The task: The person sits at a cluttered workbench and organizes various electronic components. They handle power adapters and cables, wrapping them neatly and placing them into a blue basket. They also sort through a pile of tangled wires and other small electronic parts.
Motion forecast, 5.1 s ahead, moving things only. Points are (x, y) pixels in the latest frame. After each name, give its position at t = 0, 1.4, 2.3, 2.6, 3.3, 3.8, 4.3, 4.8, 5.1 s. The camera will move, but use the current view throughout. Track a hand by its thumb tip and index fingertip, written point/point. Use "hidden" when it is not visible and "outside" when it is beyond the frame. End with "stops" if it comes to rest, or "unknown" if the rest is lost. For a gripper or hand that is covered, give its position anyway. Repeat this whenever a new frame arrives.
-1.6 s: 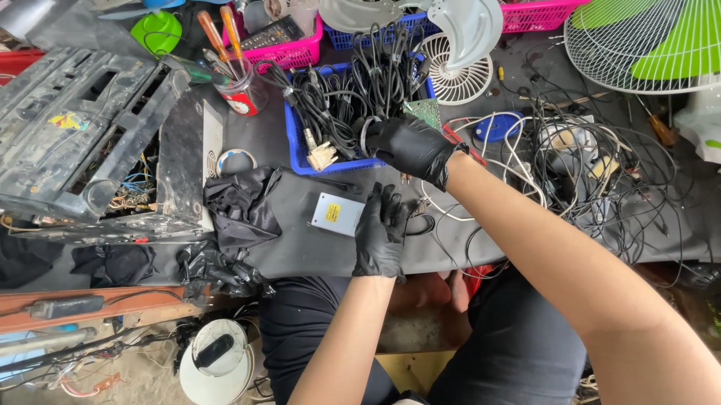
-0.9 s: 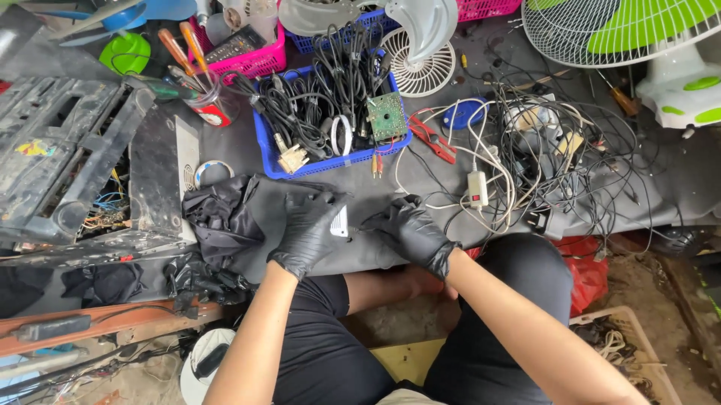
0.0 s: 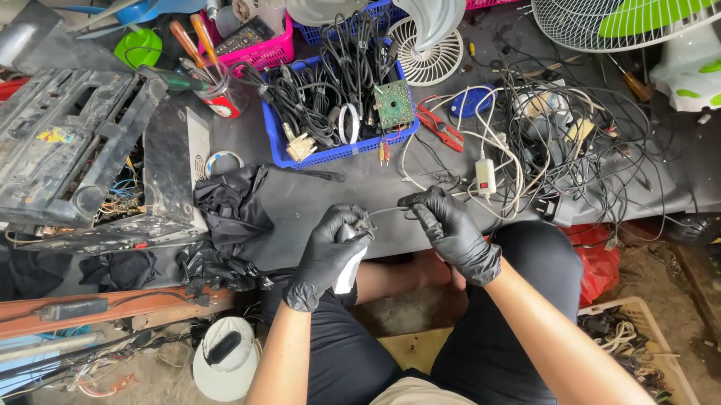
white battery charger with black cord: (349, 270) (394, 253) (378, 289) (386, 290) (390, 228) (394, 233) (379, 254) (381, 240) (368, 251)
left hand: (373, 234)/(367, 226) (378, 216)/(385, 215) (396, 238)/(402, 241) (399, 245)/(400, 254) (389, 224)/(392, 235) (399, 226)/(399, 237) (345, 219)/(344, 226) (321, 209)/(329, 213) (349, 216)/(351, 226)
right hand: (409, 205)/(406, 209) (400, 210)/(391, 195) (404, 226)/(399, 207) (401, 237)/(416, 235) (412, 220)/(414, 221) (405, 201)/(405, 212) (392, 239)/(392, 238) (402, 249)/(404, 252) (421, 233)/(413, 236)

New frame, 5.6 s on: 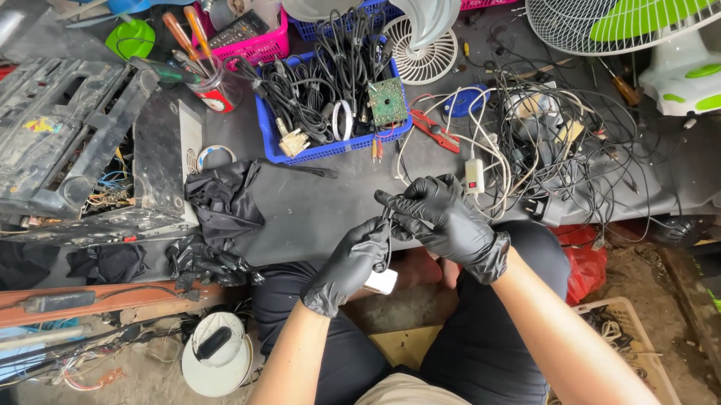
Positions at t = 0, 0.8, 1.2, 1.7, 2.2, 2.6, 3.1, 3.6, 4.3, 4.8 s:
white battery charger with black cord: (380, 280) (389, 283) (389, 280) (368, 291) (353, 278) (351, 261) (362, 248) (358, 244) (382, 258) (403, 296)
thin roll of clear tape: (341, 120) (341, 120) (341, 120) (341, 120) (337, 125) (350, 131) (356, 211) (364, 213) (368, 209) (376, 206)
left hand: (388, 233)/(388, 236) (415, 268)/(416, 271) (403, 245)/(403, 264) (366, 238)/(374, 260) (336, 221)/(344, 235) (324, 216)/(329, 227) (332, 223)/(340, 237) (353, 223)/(351, 225) (351, 221)/(361, 235) (342, 221)/(347, 250)
right hand: (397, 216)/(387, 205) (397, 219)/(413, 228) (398, 213)/(414, 226) (367, 195)/(377, 205) (353, 127)/(348, 121) (364, 159)/(370, 154) (363, 233)/(363, 227) (363, 233)/(363, 225) (368, 227)/(373, 220) (367, 224)/(373, 214)

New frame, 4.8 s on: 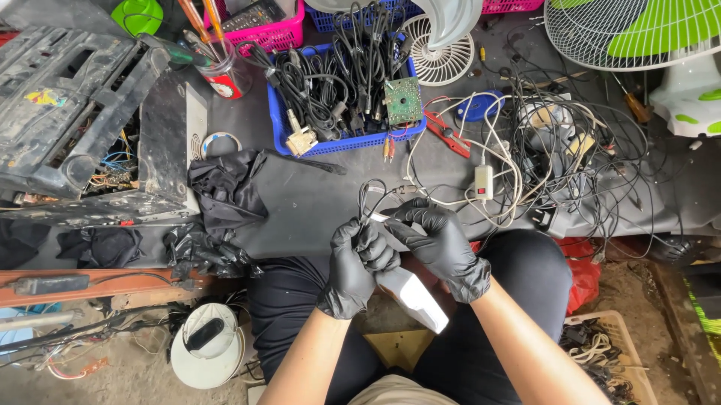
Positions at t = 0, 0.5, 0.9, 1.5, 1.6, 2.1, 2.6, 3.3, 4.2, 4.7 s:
white battery charger with black cord: (412, 298) (369, 349) (362, 332) (361, 304) (371, 288) (395, 290) (388, 273) (382, 260) (370, 261) (368, 257)
thin roll of clear tape: (393, 206) (376, 216) (386, 226) (369, 210) (373, 223) (394, 231) (394, 226) (385, 225) (393, 196) (375, 191)
left hand: (355, 219)/(357, 248) (382, 250)/(358, 274) (403, 262)/(425, 265) (379, 233)/(371, 231) (348, 228)/(365, 211) (358, 218)/(361, 246) (366, 217)/(367, 218) (358, 219)/(359, 215) (363, 218)/(362, 211) (365, 210)/(362, 200)
right hand: (382, 224)/(389, 214) (401, 241)/(394, 231) (393, 253)/(380, 247) (365, 224)/(380, 234) (381, 251)/(379, 240) (383, 239)/(386, 228) (394, 232)/(380, 233) (396, 236)/(410, 250) (391, 195)/(393, 183) (371, 187)/(376, 165)

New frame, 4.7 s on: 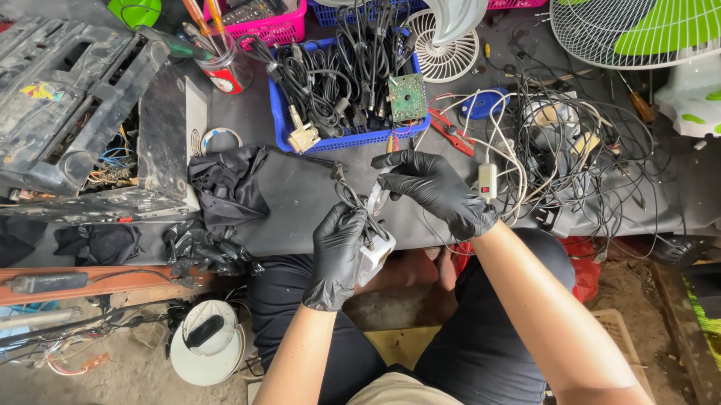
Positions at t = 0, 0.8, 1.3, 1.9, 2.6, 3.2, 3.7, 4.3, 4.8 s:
white battery charger with black cord: (373, 255) (387, 237) (396, 211) stops
thin roll of clear tape: (381, 188) (370, 137) (355, 101) (362, 108) stops
red utility knife: (452, 132) (452, 132) (452, 132) (452, 132) (450, 132) (404, 134) (403, 133) (399, 119) (398, 129)
left hand: (370, 207)/(368, 198) (373, 181)/(366, 177) (366, 146)/(362, 149) (365, 148)/(363, 150) (366, 148)/(363, 150) (363, 149)/(362, 151) (364, 151)/(361, 152) (360, 145)/(357, 147) (365, 147)/(354, 146)
right hand: (378, 184)/(383, 162) (368, 147)/(370, 124) (357, 119)/(346, 113) (366, 118)/(361, 103) (457, 144)/(456, 136) (424, 147)/(414, 139) (419, 143)/(404, 123) (406, 131)/(401, 115) (412, 143)/(407, 126)

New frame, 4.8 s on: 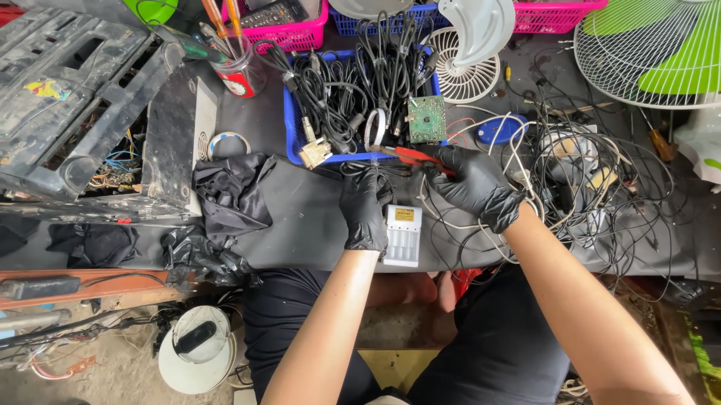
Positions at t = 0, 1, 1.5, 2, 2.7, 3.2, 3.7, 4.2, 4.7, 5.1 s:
white battery charger with black cord: (402, 235) (404, 238) (402, 240) (403, 248) (415, 275) (416, 274) (416, 280) (434, 270) (428, 278) (432, 279)
red utility knife: (417, 158) (413, 163) (411, 164) (461, 171) (485, 202) stops
left hand: (377, 167)/(365, 164) (377, 168)/(368, 167) (376, 172)/(367, 173) (368, 185)/(357, 183) (405, 213)/(393, 209) (415, 217)/(399, 205) (419, 231)/(407, 212) (435, 279)/(430, 243) (435, 271)/(422, 246) (432, 239)/(424, 246)
right hand: (429, 172)/(425, 153) (430, 175)/(419, 157) (429, 177)/(427, 163) (470, 188)/(471, 171) (409, 226)/(405, 214) (420, 218)/(412, 219) (412, 250)/(401, 240) (450, 210)/(441, 205) (441, 234)/(438, 197) (431, 218)/(434, 198)

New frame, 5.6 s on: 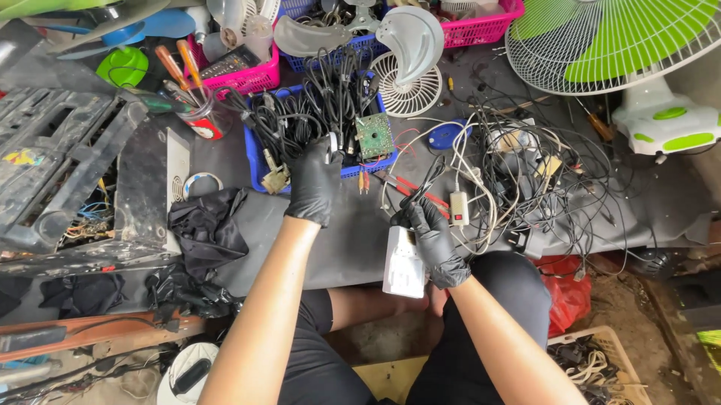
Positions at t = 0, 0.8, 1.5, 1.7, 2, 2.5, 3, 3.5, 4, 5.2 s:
white battery charger with black cord: (404, 262) (399, 249) (327, 146) (320, 147) (324, 152) (316, 129) stops
thin roll of clear tape: (332, 146) (318, 149) (286, 174) (294, 178) (299, 184) (316, 176) (340, 148) (327, 148) stops
left hand: (339, 151)/(332, 142) (327, 169)/(327, 161) (294, 195)/(299, 189) (305, 195)/(302, 185) (311, 201)/(310, 190) (332, 200)/(330, 192) (317, 187)/(315, 183) (340, 188)/(338, 188) (332, 186)/(326, 184) (339, 177)/(336, 177)
right hand: (420, 205)/(401, 203) (402, 192)/(399, 191) (289, 102)/(288, 76) (274, 104)/(275, 90) (278, 119)/(262, 96) (314, 181)/(317, 178) (345, 142)/(345, 145) (336, 154)/(334, 154) (328, 161)/(328, 162) (325, 161)/(330, 162)

